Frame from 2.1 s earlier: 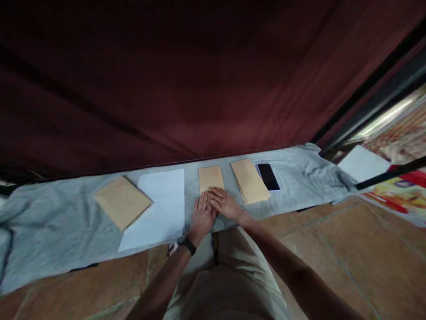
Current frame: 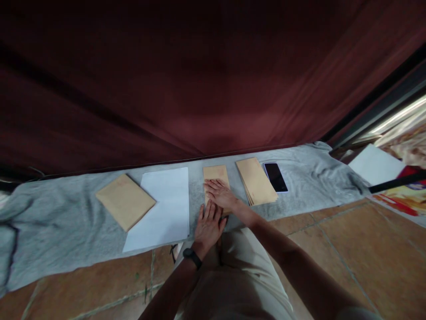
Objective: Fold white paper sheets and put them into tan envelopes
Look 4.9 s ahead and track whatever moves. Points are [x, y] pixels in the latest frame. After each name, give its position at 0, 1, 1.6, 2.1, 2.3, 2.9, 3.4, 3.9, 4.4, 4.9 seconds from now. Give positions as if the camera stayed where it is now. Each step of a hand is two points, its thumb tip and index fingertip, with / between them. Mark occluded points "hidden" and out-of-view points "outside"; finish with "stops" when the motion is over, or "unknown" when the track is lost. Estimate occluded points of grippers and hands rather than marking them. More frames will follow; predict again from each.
left hand: [225, 219]/[222, 206] [220, 217]/[221, 206] [216, 213]/[219, 206] [218, 220]/[222, 210] [226, 229]/[226, 215] [220, 230]/[223, 215] [218, 231]/[219, 214] [220, 230]/[216, 214] [220, 227]/[220, 211] [223, 228]/[218, 212]
right hand: [208, 194]/[202, 188] [230, 214]/[224, 207] [230, 209]/[227, 208] [232, 209]/[229, 209] [231, 209]/[228, 209] [218, 226]/[214, 212] [221, 227]/[221, 212] [229, 225]/[228, 210] [220, 223]/[220, 210] [230, 221]/[229, 208]

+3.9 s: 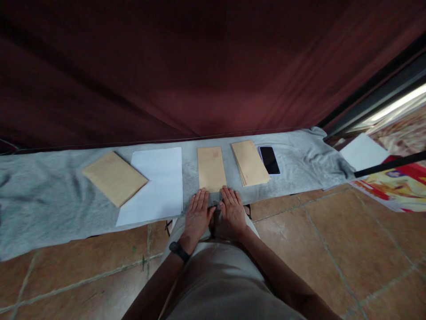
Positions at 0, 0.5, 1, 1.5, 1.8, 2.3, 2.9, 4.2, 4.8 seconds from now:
left hand: [212, 208]/[208, 193] [212, 205]/[213, 191] [215, 206]/[211, 191] [218, 204]/[217, 191] [214, 202]/[212, 191] [213, 202]/[212, 191] unknown
right hand: [221, 204]/[221, 190] [213, 202]/[212, 190] [222, 200]/[222, 188] [225, 201]/[223, 189] [226, 192]/[225, 186] [223, 186]/[223, 189] [209, 189]/[206, 189] [216, 190]/[217, 195] [218, 191]/[218, 196]

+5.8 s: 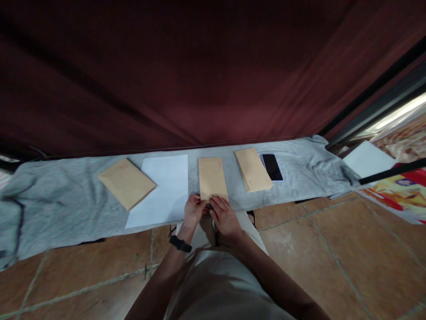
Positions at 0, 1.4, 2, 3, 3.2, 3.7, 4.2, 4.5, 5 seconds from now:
tan envelope: [212, 179] [212, 180] [212, 178] [213, 178] [212, 179] [226, 167] [219, 179] [217, 177] [216, 177]
left hand: [208, 200]/[201, 197] [217, 214]/[218, 200] [216, 214]/[218, 201] unknown
right hand: [212, 211]/[209, 201] [209, 173]/[206, 165] [217, 188]/[213, 179] [217, 210]/[215, 196] [215, 209]/[216, 194] [229, 188]/[223, 190] [222, 205]/[218, 208] [221, 202]/[215, 193] [218, 194]/[211, 186]

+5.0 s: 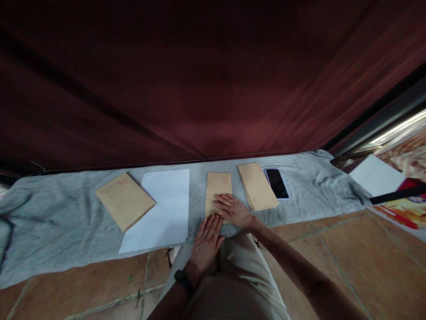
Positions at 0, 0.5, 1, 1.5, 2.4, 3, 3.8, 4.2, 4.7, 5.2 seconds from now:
tan envelope: [219, 195] [219, 196] [219, 196] [220, 195] [221, 196] [221, 196] [220, 194] [229, 191] [221, 200] [221, 197]
left hand: [221, 237]/[222, 221] [224, 237]/[226, 221] [223, 237]/[226, 222] [223, 237]/[226, 221] [231, 203]/[233, 191] [210, 209]/[209, 198] [228, 218]/[215, 198] [231, 223]/[226, 215] [225, 227]/[221, 221] [221, 221]/[214, 214]
right hand: [220, 213]/[214, 204] [214, 207]/[206, 198] [221, 186]/[217, 178] [229, 218]/[225, 205] [226, 238]/[220, 225] [227, 238]/[220, 224] [228, 222]/[223, 211] [250, 214]/[245, 216] [240, 218]/[240, 223] [235, 218]/[237, 221]

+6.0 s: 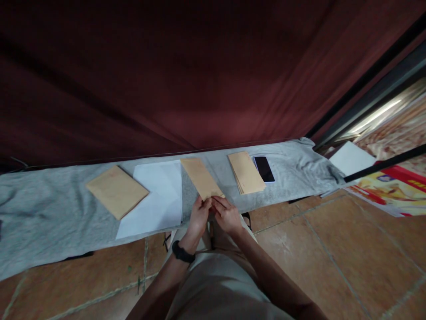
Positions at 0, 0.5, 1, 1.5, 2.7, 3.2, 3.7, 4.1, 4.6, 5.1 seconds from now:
tan envelope: [202, 180] [211, 181] [211, 181] [211, 182] [196, 183] [197, 185] [206, 180] stops
left hand: [214, 197]/[212, 193] [212, 203]/[208, 198] [217, 205]/[209, 200] [212, 207]/[209, 202] [194, 208]/[190, 206] [195, 210]/[194, 207] [205, 204]/[203, 201] [201, 206]/[196, 199] [214, 219]/[213, 205] [217, 221]/[213, 206]
right hand: [217, 209]/[208, 200] [221, 204]/[223, 203] [220, 203]/[223, 203] [225, 200]/[225, 205] [214, 205]/[211, 195] [219, 185]/[218, 178] [214, 216]/[208, 204] [214, 217]/[209, 204] [215, 219]/[210, 205] [221, 216]/[216, 204]

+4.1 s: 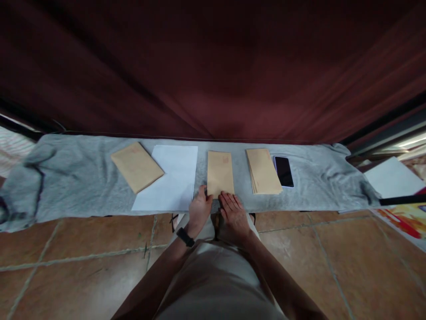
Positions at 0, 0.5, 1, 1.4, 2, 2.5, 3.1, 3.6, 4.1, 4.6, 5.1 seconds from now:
left hand: [211, 196]/[208, 189] [222, 212]/[223, 198] [225, 214]/[223, 198] [222, 214]/[223, 200] [218, 215]/[217, 199] [217, 212]/[221, 197] [215, 198]/[212, 187] [230, 196]/[227, 187] [224, 200]/[222, 199] [212, 196]/[209, 196] [211, 193]/[208, 191]
right hand: [222, 209]/[220, 196] [224, 212]/[221, 197] [230, 210]/[227, 197] [225, 211]/[223, 198] [231, 211]/[230, 198] [220, 211]/[219, 196] [224, 208]/[224, 195] [228, 198]/[226, 187] [228, 195]/[226, 200] [226, 194]/[227, 197] [226, 193]/[226, 194]

